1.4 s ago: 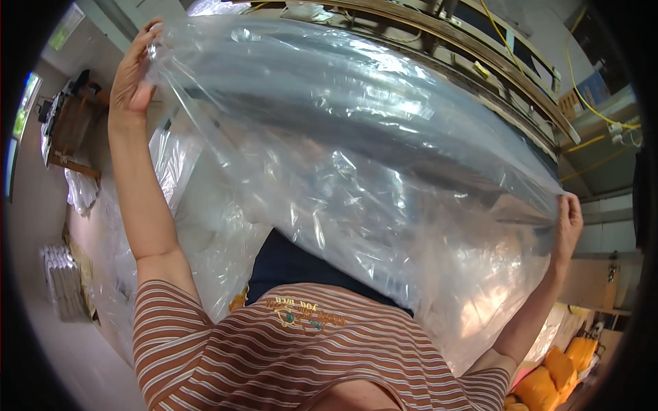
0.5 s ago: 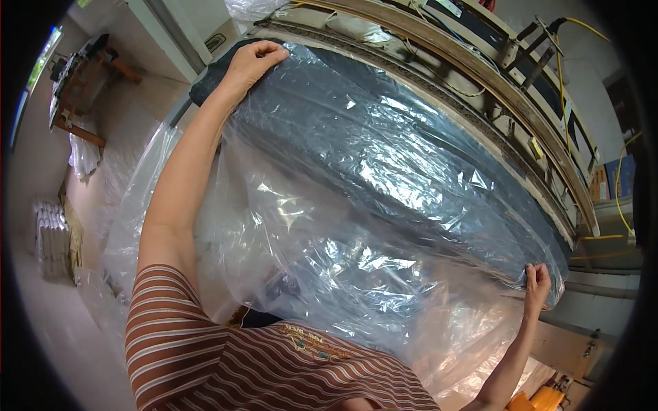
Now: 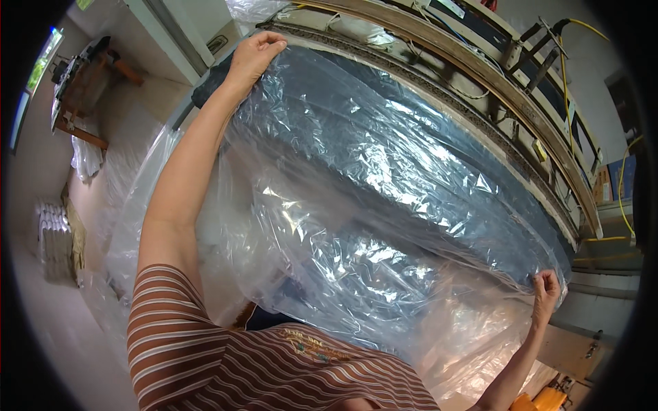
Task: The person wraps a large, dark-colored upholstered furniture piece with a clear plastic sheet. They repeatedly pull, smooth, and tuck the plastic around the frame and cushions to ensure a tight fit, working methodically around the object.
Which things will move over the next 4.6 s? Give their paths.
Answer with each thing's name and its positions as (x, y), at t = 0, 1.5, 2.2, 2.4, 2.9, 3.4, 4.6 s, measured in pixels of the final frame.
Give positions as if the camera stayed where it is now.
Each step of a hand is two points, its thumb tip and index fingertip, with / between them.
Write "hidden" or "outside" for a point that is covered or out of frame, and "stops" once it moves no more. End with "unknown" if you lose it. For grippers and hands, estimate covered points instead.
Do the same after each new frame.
clear plastic sheet: (375, 206) (435, 250) (449, 268) (439, 268) (444, 236) (450, 228) (488, 280)
left hand: (285, 44)/(284, 44) (247, 33)/(244, 29) (149, 74)/(162, 73) (146, 95)/(153, 90) (226, 32)/(221, 33) (244, 19)/(240, 21) (329, 16)/(330, 2)
right hand: (537, 277)/(539, 280) (534, 335)/(530, 333) (556, 250)/(559, 250) (560, 245)/(561, 243) (578, 238)/(576, 238) (576, 229)/(576, 236) (582, 276)/(573, 285)

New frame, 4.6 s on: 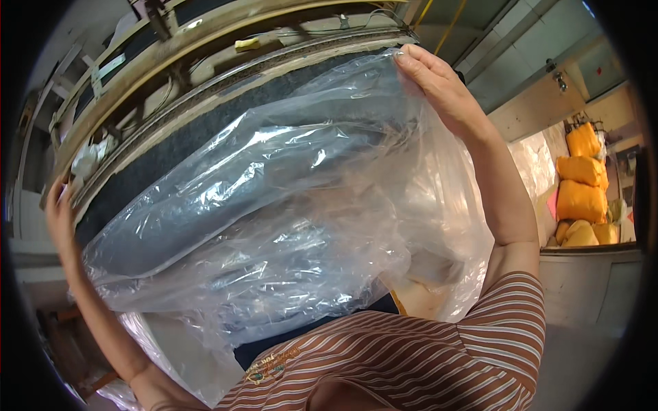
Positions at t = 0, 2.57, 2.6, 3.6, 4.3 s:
clear plastic sheet: (283, 206) (230, 256) (230, 252) (223, 308) (285, 207)
left hand: (61, 203)/(56, 190) (79, 254)/(78, 253) (80, 248)/(79, 247) (70, 233)/(69, 233) (72, 273)/(71, 274)
right hand: (397, 54)/(404, 74) (417, 54)/(419, 46) (425, 54)/(428, 47) (436, 315)/(437, 316) (421, 122)/(424, 96)

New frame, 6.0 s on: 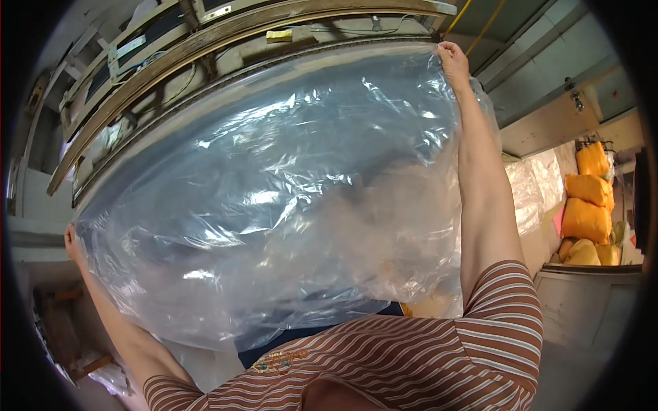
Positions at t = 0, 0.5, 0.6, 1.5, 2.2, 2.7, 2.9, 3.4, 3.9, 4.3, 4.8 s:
clear plastic sheet: (283, 195) (293, 179) (294, 178) (288, 187) (350, 224) (384, 199) (360, 192) (273, 215) (237, 245) (208, 250) (270, 229)
left hand: (69, 225)/(71, 223) (71, 199)/(75, 200) (70, 200)/(73, 203) (49, 237)/(46, 234) (304, 102)/(303, 103) (98, 246)/(102, 248) (100, 279)/(103, 278) (98, 210)/(97, 209) (100, 204)/(99, 202) (101, 199)/(100, 197) (98, 198)/(98, 196)
right hand: (436, 46)/(436, 45) (431, 37)/(434, 38) (431, 36)/(438, 38) (434, 66)/(440, 78) (492, 208)/(499, 209) (545, 57)/(549, 49) (453, 78)/(456, 62) (468, 66)/(468, 67) (140, 215)/(139, 200) (114, 191)/(122, 189) (402, 349)/(371, 352)

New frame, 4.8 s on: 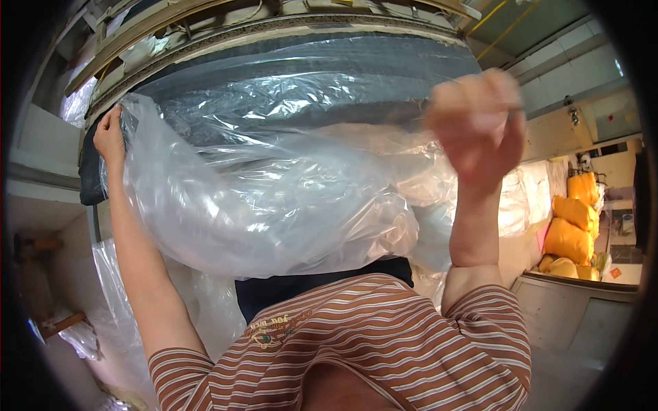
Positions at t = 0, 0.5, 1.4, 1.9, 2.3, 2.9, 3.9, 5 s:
clear plastic sheet: (288, 170) (328, 153) (331, 147) (329, 136) (326, 131) (326, 138) (321, 127) (303, 117)
left hand: (117, 109)/(116, 110) (129, 113)/(127, 111) (120, 130)/(120, 129) (119, 133)/(119, 133) (120, 131)/(119, 131) (124, 133)/(123, 130) (53, 228)/(54, 217) (89, 111)/(93, 111)
right hand: (492, 138)/(478, 133) (444, 119)/(436, 126) (467, 53)/(460, 54) (460, 63)/(459, 72) (444, 47)/(435, 53) (441, 65)/(442, 53) (442, 11)/(439, 12) (437, 25)/(444, 30)

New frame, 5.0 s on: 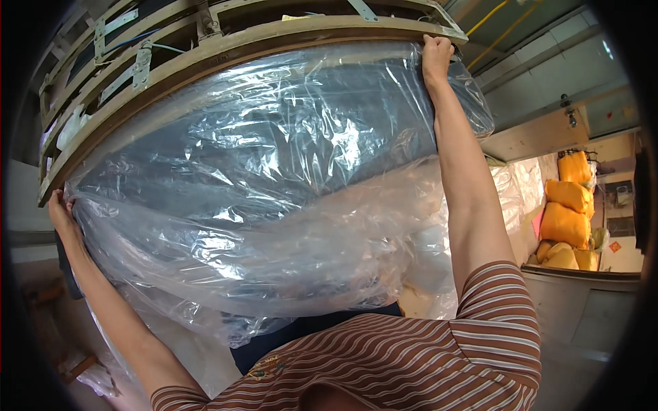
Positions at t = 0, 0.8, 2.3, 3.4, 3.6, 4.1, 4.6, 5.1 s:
clear plastic sheet: (267, 185) (285, 246) (319, 185) (237, 210) (225, 231) (204, 249) (284, 276) (290, 174)
right hand: (423, 35)/(432, 40) (378, 131)/(374, 128) (460, 102)/(464, 96) (454, 54)/(453, 47) (126, 192)/(131, 171) (97, 295)/(108, 290) (492, 262)/(498, 251) (496, 122)/(510, 101)

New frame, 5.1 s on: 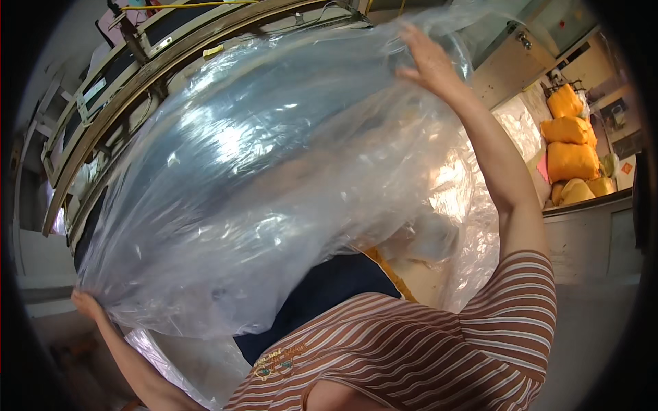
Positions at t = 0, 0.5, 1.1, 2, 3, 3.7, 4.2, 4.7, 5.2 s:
clear plastic sheet: (272, 180) (272, 182) (278, 217) (270, 217) (209, 194) (226, 169) (277, 165) (266, 197) (254, 204)
left hand: (77, 286)/(75, 286) (79, 296)/(76, 295) (72, 324)/(71, 323) (105, 380)/(102, 375) (76, 224)/(76, 231) (65, 267)/(66, 267) (156, 165)/(150, 158) (109, 296)/(108, 300) (137, 345)/(134, 341)
right hand: (411, 60)/(416, 36) (392, 31)/(406, 18) (341, 65)/(335, 53) (312, 43)/(311, 42) (368, 13)/(376, 14) (370, 27)/(375, 23) (363, 55)/(374, 39) (308, 122)/(305, 88) (285, 83)/(279, 70)

